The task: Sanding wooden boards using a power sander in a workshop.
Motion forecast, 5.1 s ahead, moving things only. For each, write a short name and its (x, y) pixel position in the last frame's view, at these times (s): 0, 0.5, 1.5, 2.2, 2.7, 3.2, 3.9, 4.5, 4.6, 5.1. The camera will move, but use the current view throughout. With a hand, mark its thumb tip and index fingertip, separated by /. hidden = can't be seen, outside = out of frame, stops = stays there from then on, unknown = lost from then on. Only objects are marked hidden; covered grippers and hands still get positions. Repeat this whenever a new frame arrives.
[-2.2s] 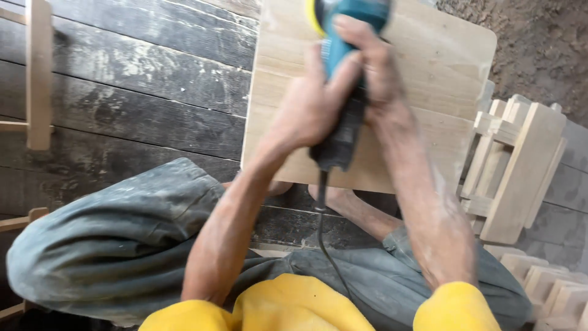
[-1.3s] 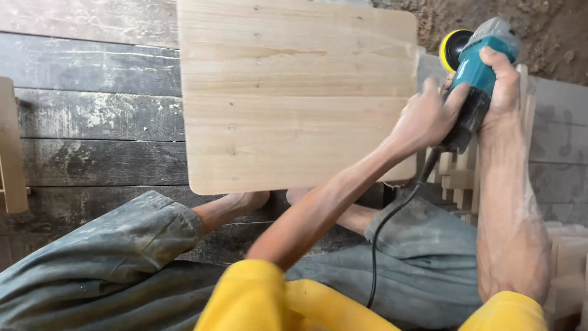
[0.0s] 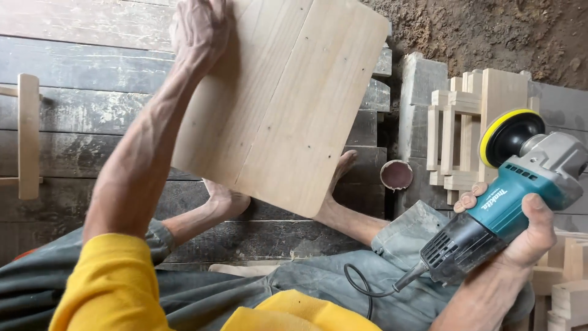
teal power sander with yellow pad: (505, 202) (507, 196) (273, 193) (223, 202) (397, 196) (245, 173) (211, 116) (201, 101) (215, 107) (211, 104)
small wooden folding table: (280, 97) (304, 88) (298, 75) stops
left hand: outside/(212, 8) (350, 24)/(355, 18) (259, 233)/(249, 188) (213, 223)/(226, 197) (390, 211)/(381, 194) (241, 183)/(245, 172) (208, 124)/(219, 125) (199, 110)/(217, 112) (208, 114)/(224, 117) (205, 112)/(217, 115)
right hand: (528, 196)/(499, 180) (532, 197)/(501, 175) (271, 170)/(264, 170) (211, 201)/(214, 205) (405, 188)/(395, 187) (230, 159)/(233, 160) (189, 101)/(190, 105) (183, 84)/(191, 96) (192, 85)/(198, 97) (187, 95)/(201, 91)

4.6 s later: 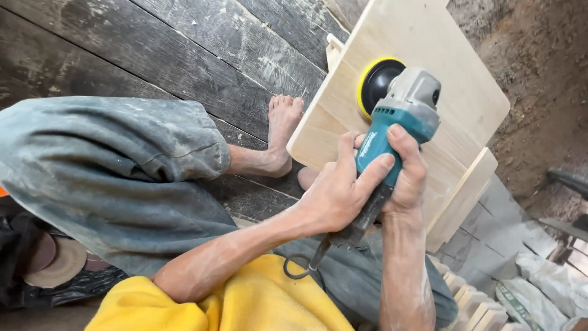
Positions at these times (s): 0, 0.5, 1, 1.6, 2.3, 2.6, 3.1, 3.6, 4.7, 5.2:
teal power sander with yellow pad: (386, 147) (374, 134) (407, 160) (470, 188) (474, 191) (383, 127) (445, 166) (488, 197) (462, 152) (515, 168)
left hand: (382, 154)/(362, 141) (376, 147)/(355, 134) (406, 172)/(382, 154) (474, 200)/(440, 182) (490, 198)/(448, 187) (384, 142)/(361, 133) (446, 183)/(419, 166) (491, 218)/(484, 201) (476, 166)/(443, 151) (540, 177)/(487, 170)
right hand: (383, 117)/(377, 128) (361, 114)/(366, 109) (392, 133)/(401, 141) (461, 167)/(463, 167) (483, 181)/(458, 175) (383, 107)/(372, 108) (434, 145)/(431, 147) (501, 193)/(478, 184) (466, 136)/(455, 127) (526, 160)/(498, 152)

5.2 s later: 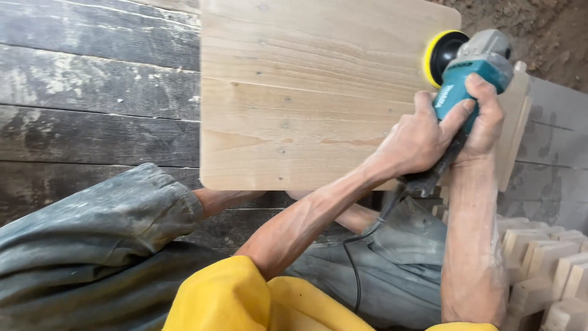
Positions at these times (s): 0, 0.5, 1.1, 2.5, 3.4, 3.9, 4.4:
teal power sander with yellow pad: (459, 97) (210, 58) (484, 77) (327, 20) outside (569, 314) (513, 275)
small wooden folding table: (323, 92) (323, 92) (323, 92) (323, 92) (318, 94) (322, 75) (169, 6)
left hand: (465, 102)/(432, 112) (188, 71)/(210, 92) (497, 74)/(456, 91) (323, 26)/(325, 25) (363, 201)/(353, 181) (320, 163)/(317, 159) (278, 104)/(291, 83)
right hand: (472, 80)/(446, 83) (174, 42)/(193, 53) (494, 55)/(474, 51) outside/(308, 2) outside outside/(558, 264) (547, 287)/(505, 235)

